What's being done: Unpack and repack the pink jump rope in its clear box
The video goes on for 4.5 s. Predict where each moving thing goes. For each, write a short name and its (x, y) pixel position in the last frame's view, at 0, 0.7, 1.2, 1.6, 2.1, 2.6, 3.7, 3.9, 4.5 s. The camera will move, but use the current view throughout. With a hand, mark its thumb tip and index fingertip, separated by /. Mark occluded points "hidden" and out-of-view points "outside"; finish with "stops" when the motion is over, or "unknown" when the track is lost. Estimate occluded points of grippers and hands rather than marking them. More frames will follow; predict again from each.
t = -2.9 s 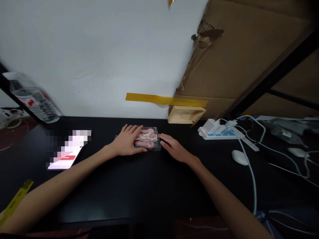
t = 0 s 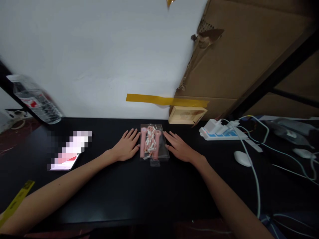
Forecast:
pink jump rope: (151, 141) (151, 141) (151, 141) (151, 141) (148, 142) (147, 142) (143, 139) stops
clear plastic box: (152, 142) (152, 142) (152, 142) (152, 142) (149, 143) (147, 144) (141, 140) stops
left hand: (139, 145)/(141, 134) (139, 145)/(140, 134) (140, 146)/(140, 133) (140, 145)/(140, 134) (139, 138)/(140, 134) (138, 138)/(142, 133) (142, 144)/(142, 128) stops
right hand: (165, 145)/(162, 132) (165, 146)/(162, 134) (166, 146)/(162, 134) (166, 145)/(162, 134) (163, 146)/(164, 132) (166, 141)/(165, 131) (158, 153)/(158, 137) stops

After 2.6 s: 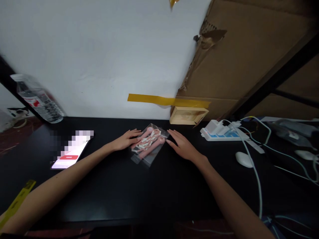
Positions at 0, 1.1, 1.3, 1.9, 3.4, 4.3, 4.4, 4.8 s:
pink jump rope: (148, 143) (145, 139) (145, 139) (145, 140) (149, 142) (154, 141) (156, 141) (156, 140)
clear plastic box: (149, 144) (143, 140) (143, 140) (143, 140) (146, 143) (148, 142) stops
left hand: (139, 138)/(144, 133) (144, 144)/(144, 128) (144, 144)/(144, 128) (143, 144)/(143, 129) (147, 148)/(146, 131) (145, 146)/(145, 130) stops
right hand: (167, 142)/(166, 131) (159, 154)/(159, 137) (160, 155)/(158, 138) (159, 154)/(160, 138) (161, 145)/(158, 142) (170, 142)/(167, 141) (172, 141)/(170, 141) (167, 149)/(165, 132)

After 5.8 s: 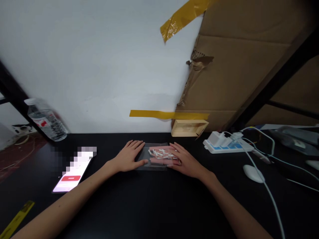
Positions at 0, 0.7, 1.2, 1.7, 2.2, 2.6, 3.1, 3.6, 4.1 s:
pink jump rope: (165, 155) (173, 150) (173, 159) (151, 158) stops
clear plastic box: (151, 156) (145, 146) (143, 137) stops
left hand: (148, 162)/(146, 144) (144, 155)/(142, 140) (134, 144)/(138, 139) (144, 160)/(147, 150) (147, 165)/(146, 150) (147, 164)/(146, 150) (147, 167)/(146, 151) stops
right hand: (170, 166)/(166, 150) (174, 158)/(172, 144) (177, 169)/(171, 153) (149, 168)/(147, 150) (157, 168)/(155, 147) (160, 170)/(158, 145) (157, 170)/(156, 147) (159, 171)/(158, 146) (160, 171)/(160, 145)

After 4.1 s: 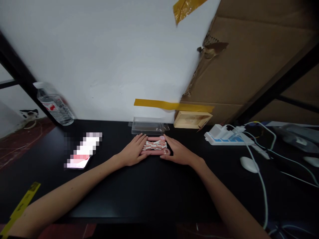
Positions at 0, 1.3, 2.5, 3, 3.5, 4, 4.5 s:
left hand: (149, 154)/(149, 138) (149, 153)/(148, 139) (152, 155)/(154, 141) (150, 149)/(154, 139) (160, 152)/(164, 149) (156, 151)/(164, 151) (156, 149)/(165, 153)
right hand: (161, 157)/(163, 134) (162, 159)/(162, 134) (162, 152)/(159, 138) (163, 155)/(160, 132) (164, 118)/(145, 126) (159, 122)/(143, 126) (159, 124)/(143, 126)

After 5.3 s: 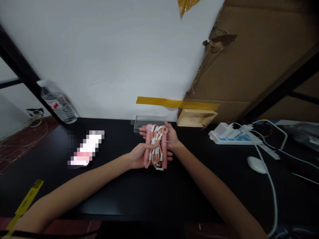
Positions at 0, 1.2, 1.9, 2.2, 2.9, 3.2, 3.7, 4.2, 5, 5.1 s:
pink jump rope: (156, 146) (154, 145) (155, 145) (156, 146) (157, 148) (157, 149) (155, 136) (155, 144) (158, 146) (157, 147)
left hand: (158, 145)/(169, 152) (156, 146)/(165, 150) (158, 146)/(169, 151) (158, 147)/(170, 152) (158, 148)/(170, 156) (159, 149)/(170, 155) (149, 146)/(154, 139) (147, 150)/(152, 140) (154, 149)/(156, 139) (153, 148)/(156, 138)
right hand: (161, 118)/(146, 126) (159, 119)/(144, 126) (162, 117)/(145, 126) (162, 116)/(145, 126) (162, 118)/(142, 131) (163, 117)/(143, 131) (178, 109)/(158, 111) (158, 151)/(155, 137) (160, 153)/(159, 137) (162, 152)/(160, 137)

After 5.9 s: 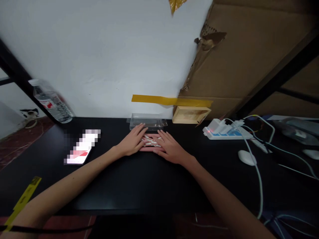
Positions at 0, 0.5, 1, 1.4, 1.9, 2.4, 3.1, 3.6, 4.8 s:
pink jump rope: (152, 142) (159, 143) (162, 142) (164, 142) (165, 139) (162, 137) (164, 138) (155, 138) (150, 139)
clear plastic box: (147, 122) (142, 127) (136, 128) (137, 131) (140, 134) (143, 137) (145, 137) stops
left hand: (147, 140)/(148, 129) (135, 125)/(135, 122) (137, 129)/(135, 123) (137, 133)/(139, 122) (140, 137)/(142, 126) (147, 141)/(146, 129) (146, 144)/(144, 126) (146, 144)/(145, 127) (147, 146)/(147, 128)
right hand: (155, 151)/(151, 136) (162, 152)/(158, 137) (165, 151)/(159, 137) (167, 152)/(165, 130) (167, 148)/(167, 129) (165, 142)/(165, 128) (175, 142)/(172, 127) (166, 137)/(164, 127) (159, 147)/(159, 131)

